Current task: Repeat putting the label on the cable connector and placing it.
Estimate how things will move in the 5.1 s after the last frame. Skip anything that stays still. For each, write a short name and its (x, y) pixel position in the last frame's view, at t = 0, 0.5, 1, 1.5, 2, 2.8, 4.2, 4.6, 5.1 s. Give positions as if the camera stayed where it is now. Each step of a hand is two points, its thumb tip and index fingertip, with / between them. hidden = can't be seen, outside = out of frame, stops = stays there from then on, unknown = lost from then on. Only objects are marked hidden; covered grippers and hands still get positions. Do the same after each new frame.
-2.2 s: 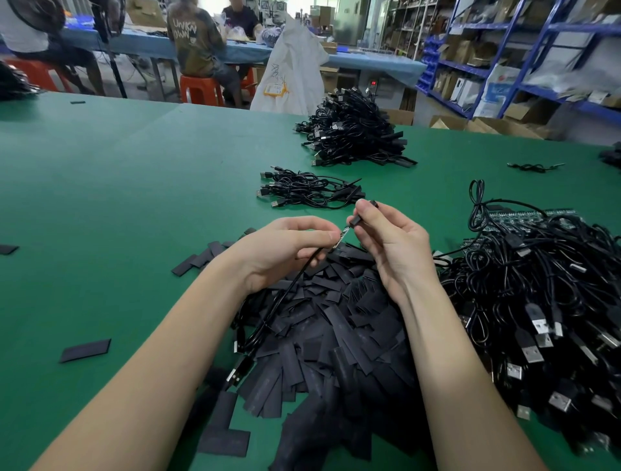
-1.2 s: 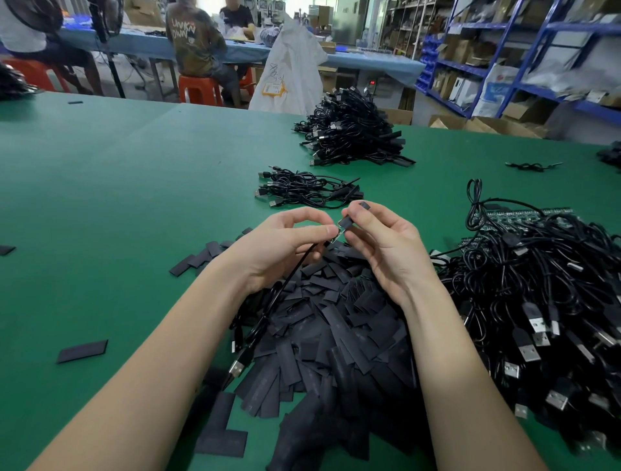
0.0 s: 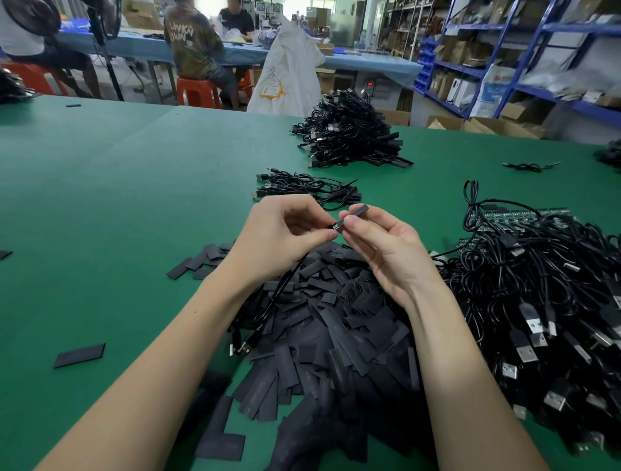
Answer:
black USB cable with small circuit board: (269, 304) (269, 303) (266, 304) (272, 300) (279, 297) (281, 293) (316, 194) (321, 193) (321, 190)
flat black sleeve label: (353, 215) (354, 213) (351, 215) (355, 212) (351, 205) (351, 205) (354, 186) (350, 189) hidden
left hand: (334, 235)/(331, 229) (339, 230)/(330, 224) (338, 232)/(329, 227) (339, 228)/(335, 221) (338, 228)/(331, 217) (337, 225)/(329, 216) (323, 188)/(325, 192) (322, 186)/(327, 187) (321, 191)/(320, 184)
right hand: (348, 222)/(349, 210) (351, 217)/(351, 206) (348, 220)/(348, 209) (353, 218)/(351, 205) (348, 207)/(359, 187) (350, 205)/(357, 187) (374, 208)/(375, 199) (374, 212)/(371, 204) (368, 215)/(361, 209)

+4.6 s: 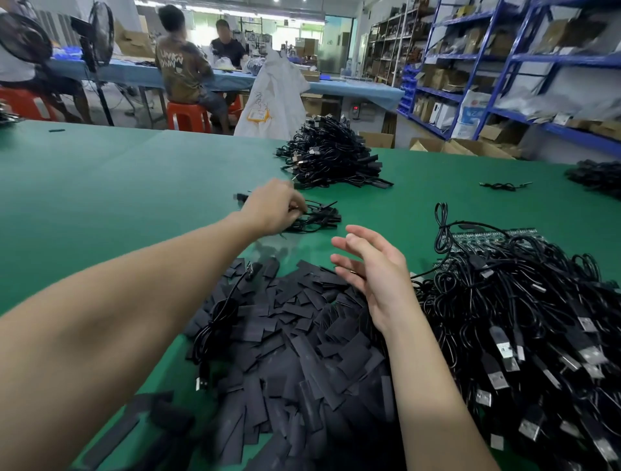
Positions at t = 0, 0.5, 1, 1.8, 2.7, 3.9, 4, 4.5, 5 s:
black USB cable with small circuit board: (216, 323) (216, 323) (216, 323) (214, 322) (221, 311) (218, 326) (218, 327) (221, 325) (229, 323)
flat black sleeve label: hidden hidden hidden hidden hidden (305, 263) (306, 265) (323, 251) (322, 247)
left hand: (300, 209)/(306, 209) (299, 214)/(299, 207) (257, 244)/(259, 251) (293, 266)/(285, 258) (253, 266)/(251, 258) (285, 278)/(285, 271) (285, 279)/(285, 273) (290, 280)/(289, 275) (293, 281)/(292, 272)
right hand: (348, 236)/(345, 228) (342, 238)/(335, 233) (324, 244)/(316, 241) (294, 247)/(293, 256) (286, 274)/(254, 259) (294, 278)/(303, 254) (294, 282)/(305, 262) (311, 257)/(322, 247) (313, 252)/(323, 240)

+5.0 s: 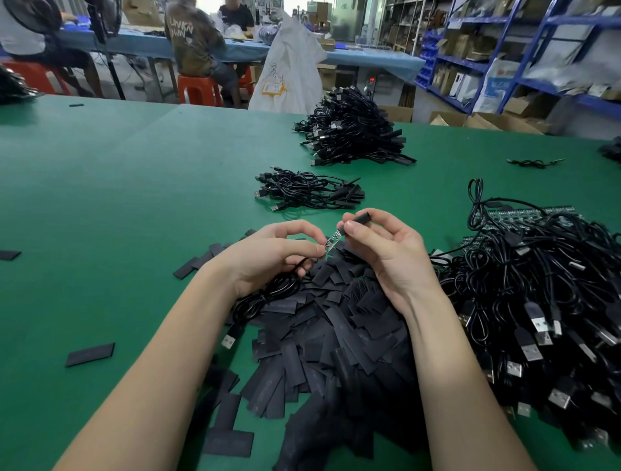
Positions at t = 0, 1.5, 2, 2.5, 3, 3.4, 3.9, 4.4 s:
black USB cable with small circuit board: (270, 292) (281, 283) (287, 282) (286, 283) (301, 279) (274, 260) (322, 195) hidden
flat black sleeve label: (356, 222) (351, 226) (349, 221) (345, 221) (356, 223) (350, 219) (353, 190) hidden
left hand: (325, 255)/(324, 246) (335, 245)/(328, 238) (333, 242)/(328, 236) (335, 241)/(328, 237) (335, 241)/(334, 244) (325, 220)/(327, 226) (325, 203)/(330, 185) (483, 195)/(487, 204)
right hand: (348, 227)/(356, 215) (340, 227)/(348, 220) (343, 216)/(357, 202) (339, 218)/(346, 203) (355, 215)/(362, 206) (366, 216)/(355, 231) (366, 220)/(356, 227) (371, 232)/(369, 240)

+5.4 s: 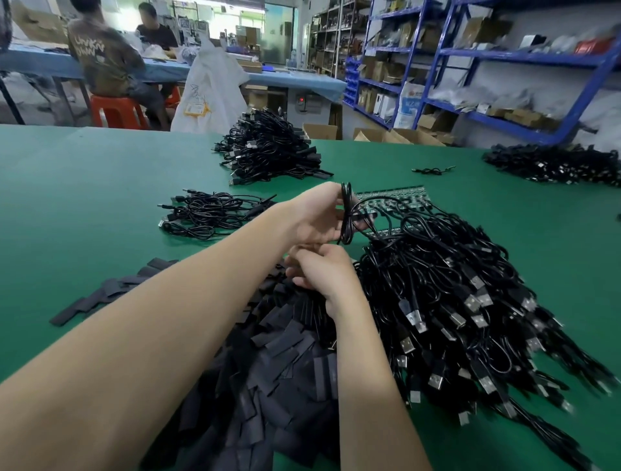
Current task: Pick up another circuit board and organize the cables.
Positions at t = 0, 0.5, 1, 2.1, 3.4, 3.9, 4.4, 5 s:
green circuit board strip with black cables: (388, 201) (367, 189) (347, 179) (312, 122) (184, 238) (180, 255) (198, 247) (187, 245)
black USB cable with small circuit board: hidden hidden hidden hidden hidden hidden (230, 295) (220, 304)
right hand: (292, 250)/(288, 255) (291, 241)/(281, 248) (352, 179)/(345, 180) (343, 189)/(375, 191) (161, 276)/(173, 289) (210, 262)/(218, 281) (243, 231)/(247, 242) (222, 239)/(225, 238)

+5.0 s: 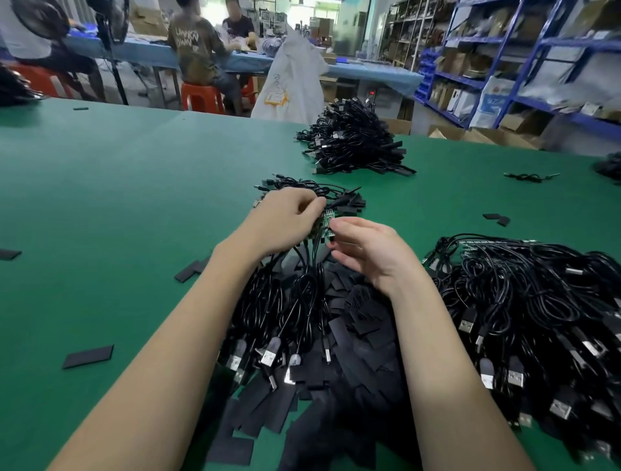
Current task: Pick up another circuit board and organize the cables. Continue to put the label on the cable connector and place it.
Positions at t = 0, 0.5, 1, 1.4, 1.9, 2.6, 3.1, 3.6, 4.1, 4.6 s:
green circuit board strip with black cables: (296, 226) (282, 233) (279, 237) (240, 262) stops
black USB cable with small circuit board: (316, 286) (314, 292) (316, 295) (327, 289) (306, 298) (306, 294) (303, 298) stops
flat black sleeve label: hidden hidden hidden hidden hidden (362, 238) (370, 217) (375, 206) (372, 216) (369, 218)
left hand: (322, 195)/(304, 221) (334, 188)/(306, 229) (323, 179)/(299, 224) (334, 187)/(329, 211) (325, 225)/(330, 236) (319, 208)/(328, 216) (351, 230)/(352, 237) (357, 233)/(361, 235) stops
right hand: (326, 224)/(328, 224) (324, 227)/(327, 231) (321, 225)/(321, 225) (350, 212)/(348, 213) (357, 252)/(353, 251) (361, 228)/(359, 228) (373, 218)/(370, 210) (377, 211)/(378, 201) (376, 219)/(369, 207) (373, 217)/(369, 208)

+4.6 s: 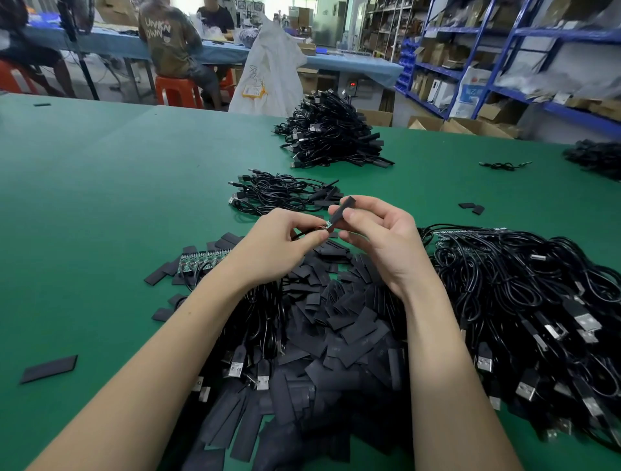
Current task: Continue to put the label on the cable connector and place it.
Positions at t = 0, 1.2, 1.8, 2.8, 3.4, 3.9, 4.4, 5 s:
black USB cable with small circuit board: (277, 296) (282, 293) (287, 290) (288, 289) (300, 282) (316, 267) (313, 263) (331, 236)
flat black sleeve label: (342, 212) (348, 214) (346, 211) (335, 204) (348, 211) (342, 196) (335, 190) (369, 187)
left hand: (325, 229)/(338, 232) (330, 231)/(328, 229) (331, 228)/(325, 221) (324, 225)/(322, 220) (326, 238)/(326, 256) (328, 221)/(330, 237) (318, 208)/(318, 227) (334, 259)/(323, 242)
right hand: (345, 211)/(342, 202) (345, 215)/(343, 208) (343, 213)/(340, 208) (332, 207)/(336, 189) (345, 211)/(352, 196) (323, 220)/(315, 224) (311, 251)/(314, 242) (332, 224)/(338, 216)

